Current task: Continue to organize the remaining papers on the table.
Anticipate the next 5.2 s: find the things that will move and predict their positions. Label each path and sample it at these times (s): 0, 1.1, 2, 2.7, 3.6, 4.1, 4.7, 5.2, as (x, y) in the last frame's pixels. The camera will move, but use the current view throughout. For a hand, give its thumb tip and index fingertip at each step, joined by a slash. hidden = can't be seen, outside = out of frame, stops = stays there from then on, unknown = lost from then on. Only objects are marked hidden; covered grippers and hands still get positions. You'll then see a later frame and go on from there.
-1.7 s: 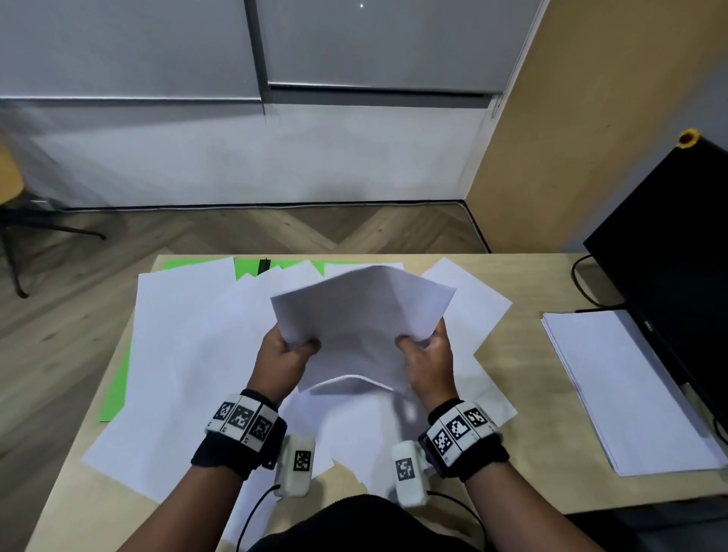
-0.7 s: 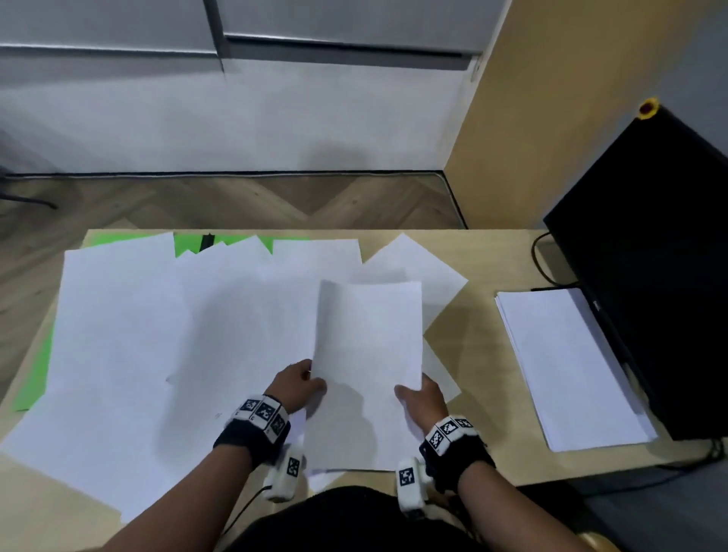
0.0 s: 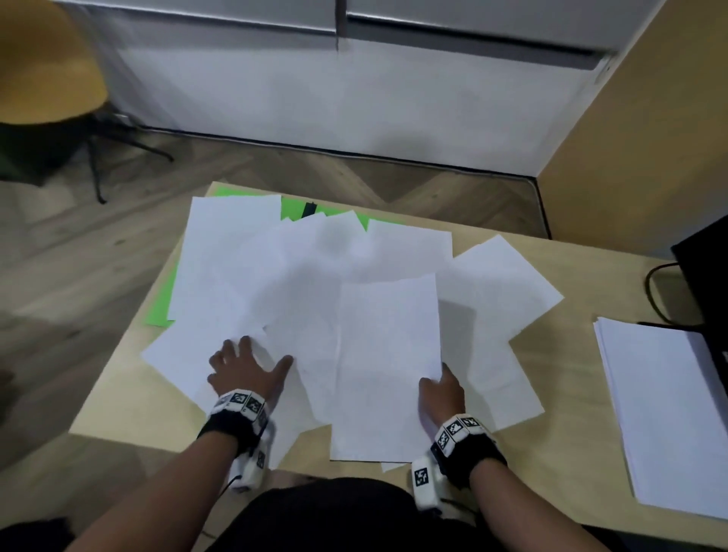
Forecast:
bundle of white paper sheets: (387, 370) (375, 373) (384, 373) (425, 359) (421, 384) (427, 361) (419, 364) (388, 361)
white paper sheet: (216, 364) (295, 374) (258, 242) (345, 355) hidden hidden hidden hidden
white paper sheet: hidden hidden hidden hidden (343, 288) (365, 357) (377, 322) (369, 352)
left hand: (290, 358)/(248, 342) (286, 340)/(250, 340) (268, 233)/(265, 225) (308, 329)/(305, 319) (328, 226)/(340, 201) (335, 292)/(342, 278) (342, 258)/(340, 259) (329, 313)/(333, 309)
right hand: (429, 383)/(427, 368) (420, 376)/(424, 361) (425, 377)/(422, 369) (437, 370)/(432, 373) (441, 385)/(440, 381) (447, 361)/(439, 371) (421, 383)/(433, 373) (437, 363)/(435, 371)

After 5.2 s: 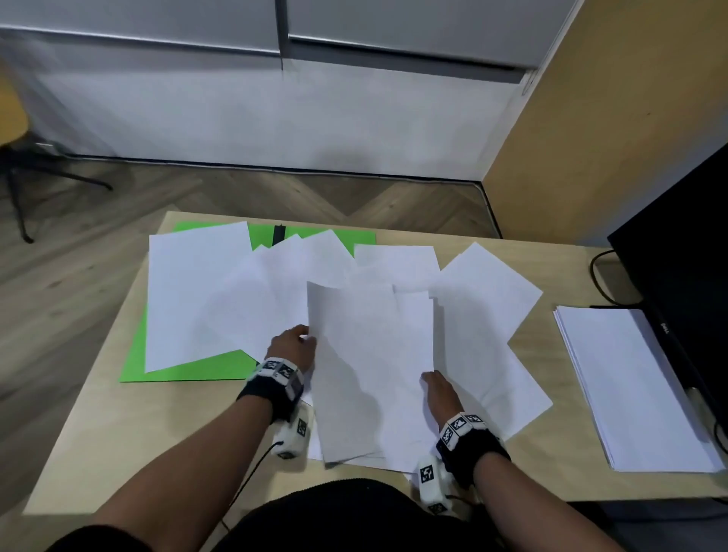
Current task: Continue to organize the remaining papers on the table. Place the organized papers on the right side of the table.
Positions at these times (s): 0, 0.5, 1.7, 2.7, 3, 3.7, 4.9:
bundle of white paper sheets: (375, 376) (379, 353) (397, 313) (422, 374) (462, 375) (636, 398) (657, 394)
bundle of white paper sheets: hidden hidden hidden (508, 332) (508, 332) (508, 332) (475, 374)
left hand: (310, 336)/(313, 331) (345, 333)/(327, 335) (355, 307)/(357, 282) (381, 393)/(379, 391) (420, 399)/(418, 395) (599, 406)/(594, 397) (395, 380)/(336, 360)
right hand: (423, 371)/(421, 379) (414, 392)/(419, 388) (435, 338)/(439, 324) (464, 407)/(459, 391) (515, 447)/(502, 427) (688, 469)/(685, 456) (511, 378)/(530, 361)

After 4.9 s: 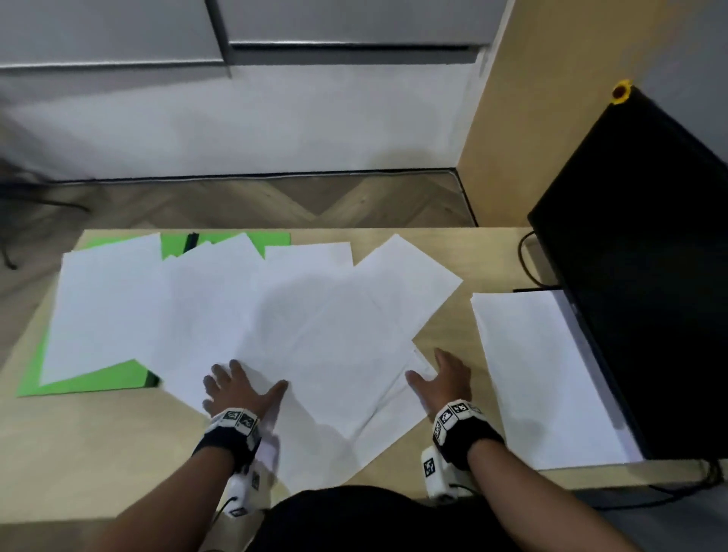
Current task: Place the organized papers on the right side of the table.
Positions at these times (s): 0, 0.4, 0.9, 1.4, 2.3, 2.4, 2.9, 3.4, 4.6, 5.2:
bundle of white paper sheets: (358, 370) (307, 378) (305, 403) (303, 389) (357, 331) (351, 335) (374, 353) (359, 367) (360, 356) (341, 351)
left hand: (287, 381)/(232, 365) (266, 401)/(229, 389) (284, 399)/(252, 379) (276, 384)/(254, 376) (293, 370)/(283, 336) (289, 369)/(283, 342) (319, 335)/(299, 313) (316, 355)/(291, 331) (337, 340)/(320, 326) (314, 347)/(310, 325)
right hand: (408, 371)/(436, 352) (354, 367)/(381, 338) (347, 395)/(392, 389) (326, 407)/(339, 409) (400, 331)/(415, 321) (400, 341)/(404, 326) (419, 380)/(427, 371) (400, 382)/(407, 387) (383, 373)/(398, 370) (377, 377)/(380, 365)

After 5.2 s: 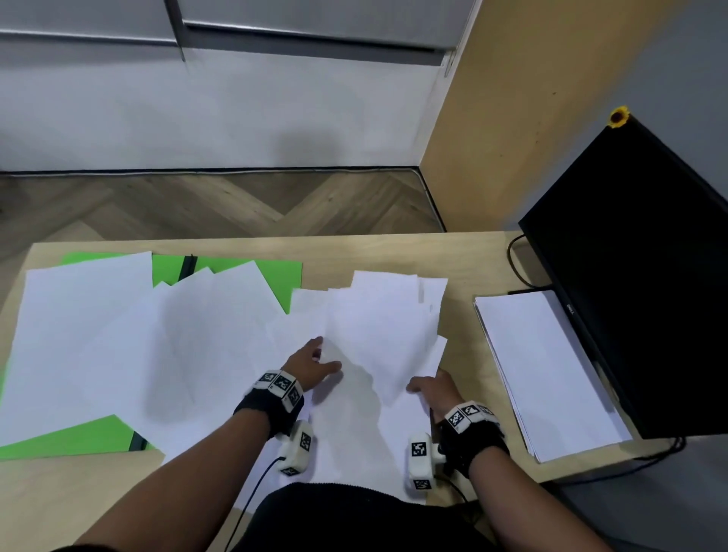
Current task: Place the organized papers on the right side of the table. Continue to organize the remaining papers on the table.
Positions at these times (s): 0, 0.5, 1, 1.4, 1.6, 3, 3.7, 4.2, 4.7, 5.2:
bundle of white paper sheets: (378, 370) (395, 261) (377, 293) (373, 299) (366, 321) (425, 344) (543, 373) (544, 372) (546, 372) hidden
thick stack of white paper: (549, 373) (549, 373) (549, 373) (549, 373) (549, 373) (549, 373) (549, 373) (549, 373) (545, 376) (521, 371)
left hand: (342, 366)/(326, 341) (332, 294)/(335, 273) (331, 303)/(325, 273) (320, 326)/(320, 308) (318, 341)/(317, 312) (398, 392)/(396, 373) (535, 400)/(522, 382) (550, 400)/(526, 378) (517, 377)/(491, 363) (506, 371)/(483, 365)
right hand: (408, 392)/(408, 379) (422, 311)/(429, 310) (421, 302)/(442, 283) (408, 323)/(414, 308) (399, 333)/(407, 316) (477, 385)/(476, 374) (599, 415)/(595, 405) (609, 433)/(626, 434) (611, 429)/(626, 434) (581, 430)/(575, 408)

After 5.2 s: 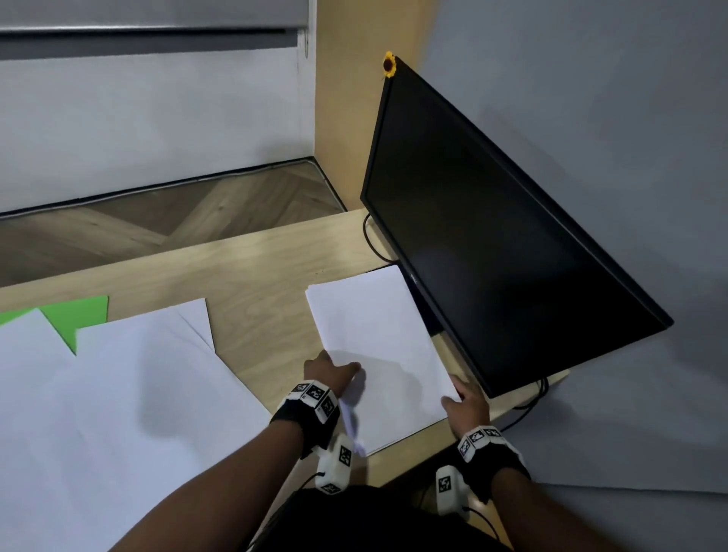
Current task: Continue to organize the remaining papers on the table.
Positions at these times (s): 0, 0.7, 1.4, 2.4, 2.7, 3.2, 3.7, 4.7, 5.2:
bundle of white paper sheets: (154, 410) (154, 410) (198, 425) (198, 430) (200, 424) (196, 428) (184, 427) (195, 409) (173, 358)
thick stack of white paper: (381, 356) (357, 358) (370, 358) stops
left hand: (357, 362)/(339, 361) (303, 381)/(282, 364) outside outside outside outside outside/(17, 489) outside outside
right hand: (445, 401)/(440, 380) (415, 384)/(425, 359) (215, 428)/(250, 386) (131, 483)/(187, 421) (143, 467)/(207, 403) (165, 485)/(187, 408) (136, 467)/(146, 423) (149, 463)/(180, 423) (90, 439)/(99, 418)

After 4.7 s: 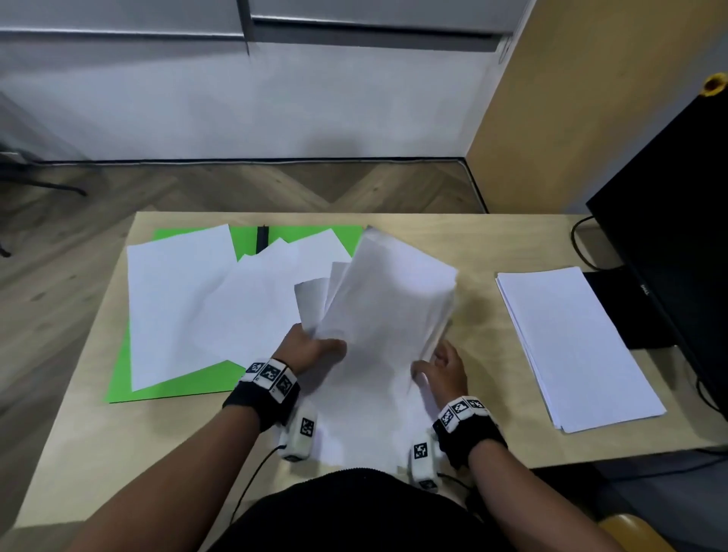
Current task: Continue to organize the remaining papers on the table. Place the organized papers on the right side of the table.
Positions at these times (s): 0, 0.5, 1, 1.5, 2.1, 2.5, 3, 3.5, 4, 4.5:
bundle of white paper sheets: (375, 347) (381, 303) (402, 289) (381, 292) (388, 292) (390, 312) (427, 327) (534, 329) (585, 347) (576, 347)
left hand: (342, 348)/(341, 343) (339, 308)/(334, 296) (348, 296)/(350, 278) (334, 298)/(331, 272) (340, 320)/(341, 305) (347, 354)/(346, 349) (414, 382)/(406, 374) (507, 373)/(502, 357) (562, 378)/(547, 372) (557, 380)/(535, 363)
right hand: (411, 368)/(427, 347) (415, 331)/(418, 318) (424, 309)/(435, 296) (417, 305)/(430, 287) (427, 314)/(430, 299) (431, 339)/(431, 325) (477, 371)/(477, 361) (595, 362)/(591, 343) (653, 385)/(649, 359) (632, 379)/(630, 354)

